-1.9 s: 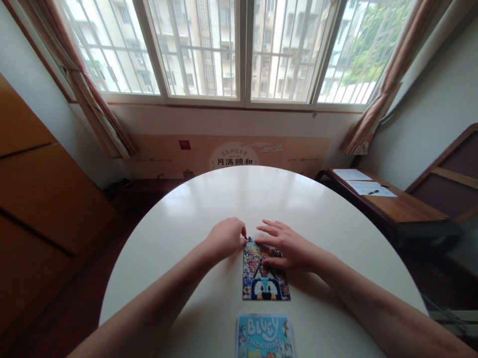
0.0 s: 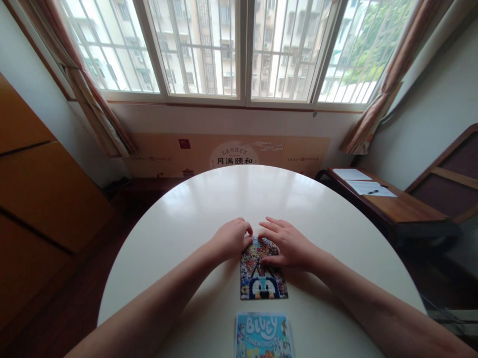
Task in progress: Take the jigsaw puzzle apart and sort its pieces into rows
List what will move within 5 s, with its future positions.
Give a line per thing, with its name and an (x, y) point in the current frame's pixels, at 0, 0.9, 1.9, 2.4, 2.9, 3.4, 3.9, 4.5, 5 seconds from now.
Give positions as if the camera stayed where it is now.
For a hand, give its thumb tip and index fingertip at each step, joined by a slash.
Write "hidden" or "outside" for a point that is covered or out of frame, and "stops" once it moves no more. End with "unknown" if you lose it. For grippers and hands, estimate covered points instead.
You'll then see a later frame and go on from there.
small jigsaw piece: hidden (250, 237) (252, 236) (244, 226) (225, 221) hidden hidden hidden hidden
left hand: (251, 240)/(252, 238) (251, 237)/(252, 235) (251, 236)/(257, 235) (241, 225)/(244, 225) (225, 220)/(226, 219) (235, 220)/(237, 223) (255, 236)/(255, 239) stops
right hand: (263, 264)/(260, 241) (262, 264)/(260, 242) (264, 239)/(258, 238) (264, 240)/(262, 240) (264, 239)/(260, 239) (263, 239)/(259, 238) (264, 238)/(260, 235) (264, 250)/(260, 253) (265, 250)/(259, 252)

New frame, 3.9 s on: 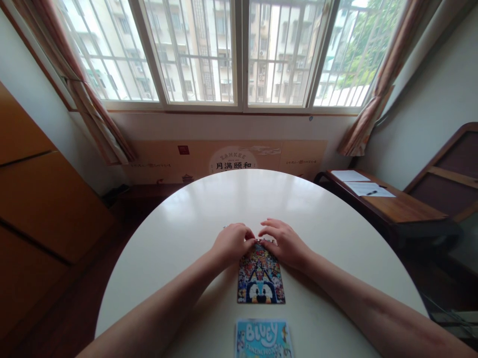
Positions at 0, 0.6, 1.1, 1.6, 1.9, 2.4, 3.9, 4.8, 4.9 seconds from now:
small jigsaw piece: (258, 241) (258, 242) (258, 243) (258, 243) (258, 244) (258, 243) (260, 245) (230, 222) (229, 225)
left hand: (254, 241)/(255, 243) (254, 241)/(255, 245) (254, 241)/(256, 244) (254, 242)/(256, 242) (255, 243)/(257, 245) (254, 242)/(256, 243) (256, 244)/(262, 245) (230, 222)/(230, 221) (228, 224)/(229, 223)
right hand: (264, 242)/(259, 239) (264, 254)/(259, 258) stops

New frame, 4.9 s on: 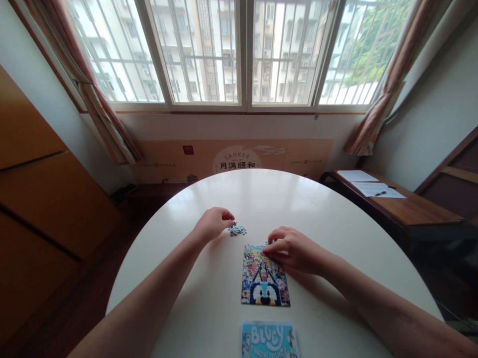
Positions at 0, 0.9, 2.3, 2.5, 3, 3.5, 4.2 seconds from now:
small jigsaw piece: hidden hidden (269, 243) (269, 243) (269, 244) (268, 246) (234, 219)
left hand: (233, 223)/(234, 223) (269, 250)/(268, 246) (269, 249)/(271, 240) (268, 247)/(271, 242) (266, 244)/(270, 245) (263, 243)/(268, 246) (233, 217)/(235, 218)
right hand: (270, 256)/(263, 257) (279, 241)/(278, 242) (282, 250)/(278, 253) (281, 256)/(273, 258) (280, 256)/(271, 257) (279, 259)/(270, 261) (287, 240)/(281, 244)

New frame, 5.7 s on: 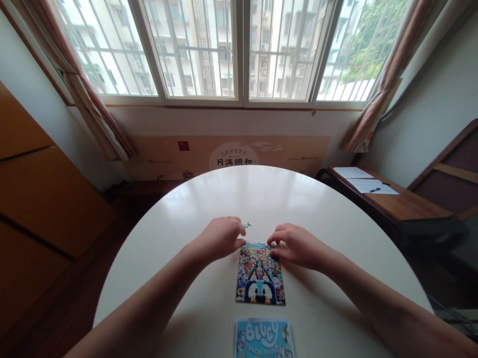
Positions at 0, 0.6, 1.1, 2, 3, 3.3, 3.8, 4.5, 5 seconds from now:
small jigsaw piece: hidden (246, 244) (246, 244) (245, 243) (228, 225) hidden hidden hidden hidden
left hand: (244, 242)/(245, 241) (242, 247)/(245, 245) (242, 246)/(244, 247) (240, 245)/(245, 245) (228, 223)/(228, 224) (228, 218)/(229, 220) (250, 244)/(251, 245) (253, 241)/(255, 244) (255, 242)/(257, 244)
right hand: (273, 253)/(269, 250) (272, 247)/(270, 249) (273, 247)/(270, 248) (272, 246)/(270, 249) (275, 246)/(271, 250) (275, 246)/(271, 249) (274, 245)/(271, 249) (269, 244)/(271, 246) (268, 243)/(265, 244)

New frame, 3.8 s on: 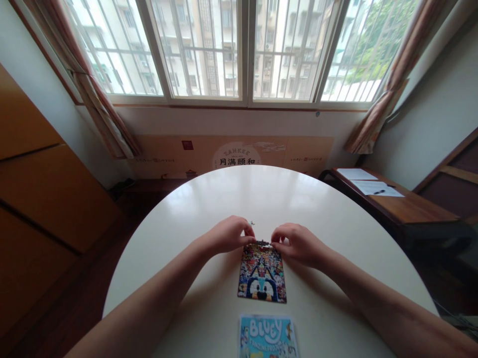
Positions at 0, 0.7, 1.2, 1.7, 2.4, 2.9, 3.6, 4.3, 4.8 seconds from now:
small jigsaw piece: (255, 242) (258, 240) (259, 241) (256, 241) (237, 220) hidden hidden hidden hidden
small jigsaw piece: hidden (265, 241) (265, 242) (268, 235) (267, 241) (267, 238) (264, 232) (232, 212) hidden
left hand: (253, 242)/(254, 243) (256, 240)/(258, 242) (258, 241)/(260, 243) (256, 242)/(256, 244) (234, 220)/(234, 223) (228, 210)/(228, 213) (263, 230)/(263, 234) (229, 209)/(230, 215) (231, 209)/(228, 213)
right hand: (277, 244)/(274, 248) (272, 243)/(274, 244) (271, 242)/(268, 243) (270, 237)/(270, 238) (270, 242)/(268, 243) (271, 238)/(268, 240) (272, 234)/(266, 230) (276, 231)/(274, 232) (274, 232)/(273, 230)

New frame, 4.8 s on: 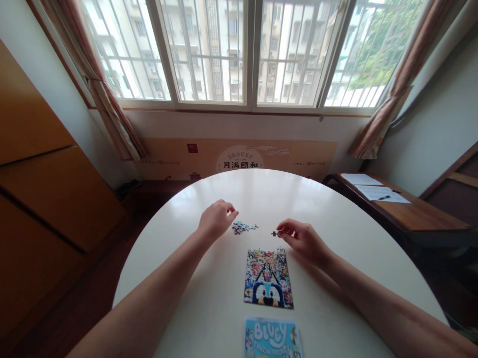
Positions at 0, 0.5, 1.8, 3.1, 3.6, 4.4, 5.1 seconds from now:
small jigsaw piece: (281, 251) (281, 251) (281, 247) (281, 250) (280, 236) hidden hidden
left hand: (236, 211)/(234, 215) (270, 241)/(273, 233) (236, 212)/(242, 210) (275, 262)/(282, 263) (274, 261)/(281, 263) (260, 248)/(271, 250) (251, 235)/(261, 231)
right hand: (279, 234)/(277, 233) (278, 233)/(277, 231) (285, 242)/(280, 245) (286, 249)/(280, 250) (280, 237)/(276, 233) (289, 233)/(271, 226) (292, 246)/(276, 249)

